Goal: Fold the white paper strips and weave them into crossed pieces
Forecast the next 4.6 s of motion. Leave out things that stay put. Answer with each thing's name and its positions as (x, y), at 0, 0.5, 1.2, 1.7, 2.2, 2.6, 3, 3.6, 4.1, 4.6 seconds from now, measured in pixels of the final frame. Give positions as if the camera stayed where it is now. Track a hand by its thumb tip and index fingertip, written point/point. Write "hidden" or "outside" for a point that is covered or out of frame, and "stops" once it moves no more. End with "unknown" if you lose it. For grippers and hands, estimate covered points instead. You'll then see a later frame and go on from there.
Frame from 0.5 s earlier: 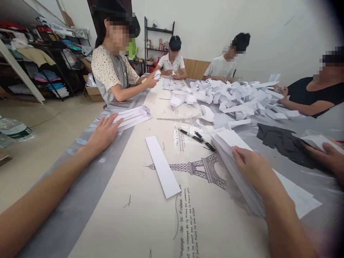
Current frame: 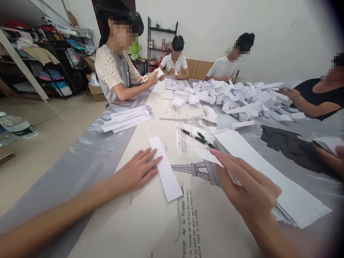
flat narrow white paper strip: (165, 168) (145, 166) (137, 163) stops
wide white paper strip: (220, 162) (185, 194) (189, 190) (185, 191) (183, 189) (181, 188) (175, 177) (176, 173) (177, 174) (180, 181)
left hand: (157, 172)/(163, 159) (148, 159)/(153, 154) (170, 184)/(178, 174) (169, 182)/(173, 172) (158, 170)/(164, 159) (159, 170)/(168, 161) (161, 175)/(164, 167) (156, 171)/(161, 167) (158, 171)/(158, 174) (157, 161)/(157, 158)
right hand: (220, 166)/(211, 158) (183, 166)/(181, 158) (176, 166)/(172, 157) (173, 181)/(166, 161) (170, 189)/(163, 166) (172, 187)/(162, 168) (184, 184)/(166, 174) (178, 186)/(166, 170) (177, 179)/(170, 178) (190, 171)/(178, 168)

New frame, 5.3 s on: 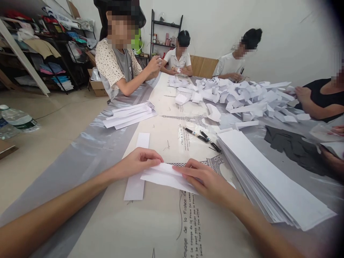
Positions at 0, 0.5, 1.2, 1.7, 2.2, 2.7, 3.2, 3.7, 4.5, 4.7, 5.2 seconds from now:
wide white paper strip: (178, 179) (181, 186) (183, 189) (183, 189) (181, 189) stops
left hand: (161, 159)/(163, 165) (164, 171)/(165, 173) (167, 173)/(164, 178) (166, 173)/(162, 180) (170, 177)/(169, 180) (165, 172)/(161, 176) (163, 171)/(160, 175) (156, 165)/(156, 169) (171, 173)/(172, 175) (173, 172)/(171, 179) (171, 172)/(167, 178)
right hand: (188, 174)/(173, 169) (184, 176)/(186, 183) (184, 179)/(187, 185) (181, 178)/(181, 185) (181, 177)/(181, 186) (176, 175)/(181, 184) (175, 175)/(177, 182) (177, 174)/(179, 183) stops

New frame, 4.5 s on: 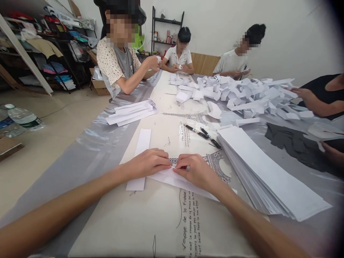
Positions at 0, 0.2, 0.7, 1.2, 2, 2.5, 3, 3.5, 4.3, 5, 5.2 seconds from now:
wide white paper strip: (183, 181) (183, 181) (180, 181) (177, 176) (173, 172) (172, 173) (173, 172) (170, 177) (169, 167) (174, 175) (170, 191)
left hand: (171, 168)/(172, 170) (173, 166)/(171, 173) (171, 166)/(167, 172) (170, 165)/(165, 169) (175, 161)/(168, 168) (176, 163)/(169, 169) (176, 163)/(170, 169) (182, 167)/(176, 173) (181, 159)/(170, 165) (177, 165)/(160, 159) (173, 177)/(157, 173)
right hand: (177, 169)/(179, 177) (177, 169)/(179, 177) (176, 170)/(179, 177) (185, 169)/(188, 176) (196, 168)/(201, 175) (200, 168)/(207, 174) (202, 168)/(206, 174) (183, 166)/(183, 170) (203, 147)/(204, 149) (216, 135)/(213, 129) (193, 170)/(189, 165)

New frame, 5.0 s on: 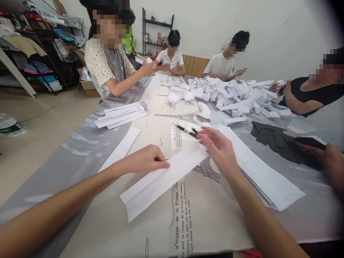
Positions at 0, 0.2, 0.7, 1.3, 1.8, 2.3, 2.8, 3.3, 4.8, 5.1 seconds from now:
wide white paper strip: (166, 176) (161, 192) (170, 181) (170, 172) (172, 170) (167, 147) (178, 174) (172, 185) (172, 190) (172, 191)
left hand: (168, 166)/(151, 161) (164, 178)/(148, 175) (155, 173)/(137, 166) (151, 155)/(149, 160) (148, 152)/(140, 158) (156, 159)/(153, 159) (168, 166)/(163, 153) (167, 175)/(165, 156) (166, 177)/(161, 157) (167, 176)/(161, 158)
right hand: (205, 135)/(202, 129) (184, 170)/(180, 165) (187, 172)/(189, 178) (185, 169)/(186, 175) (188, 165)/(187, 171) (205, 138)/(212, 126) (177, 164)/(168, 150) (165, 168)/(158, 154) (165, 160)/(159, 148) (165, 160)/(158, 149)

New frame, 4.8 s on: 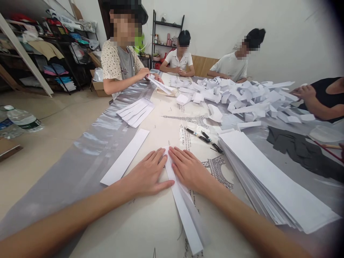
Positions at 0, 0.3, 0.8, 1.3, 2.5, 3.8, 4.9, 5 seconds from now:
wide white paper strip: (181, 197) (181, 198) (182, 198) (177, 188) (172, 186) stops
left hand: (175, 183)/(170, 160) (176, 182)/(170, 162) (175, 178)/(171, 153) (170, 169)/(168, 146) (170, 173)/(171, 149) (173, 201)/(171, 158) (178, 232)/(178, 174) (180, 204)/(177, 173)
right hand: (174, 164)/(168, 152) (174, 164)/(167, 152) (174, 164)/(166, 152) (178, 174)/(167, 166) (180, 206)/(171, 188) (194, 234)/(183, 225) (193, 245)/(179, 227) (192, 246)/(178, 229)

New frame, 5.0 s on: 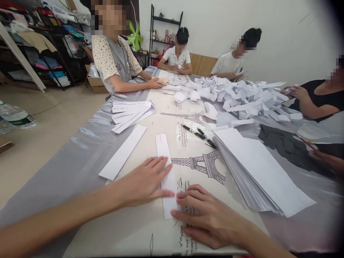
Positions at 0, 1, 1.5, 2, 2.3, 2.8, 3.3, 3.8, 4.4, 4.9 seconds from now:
wide white paper strip: (167, 176) (169, 179) (168, 179) (168, 177) (170, 178) (175, 187) (182, 194) (156, 197) (151, 200) (155, 204)
left hand: (175, 194)/(174, 167) (174, 166)/(169, 142) (173, 154)/(168, 137) (173, 151)/(166, 133) (167, 147)/(162, 138) (173, 137)/(168, 135) (169, 151)/(163, 154) (163, 148)/(169, 148) (165, 153)/(163, 152) (166, 160)/(159, 166)
right hand: (186, 231)/(173, 216) (180, 186)/(172, 185) (186, 223)/(174, 214) (180, 198)/(179, 215) (167, 162)/(171, 174) (170, 148)/(170, 151) (172, 149)/(170, 153) (173, 152)/(168, 148) (169, 155)/(165, 159) (169, 160)/(163, 165)

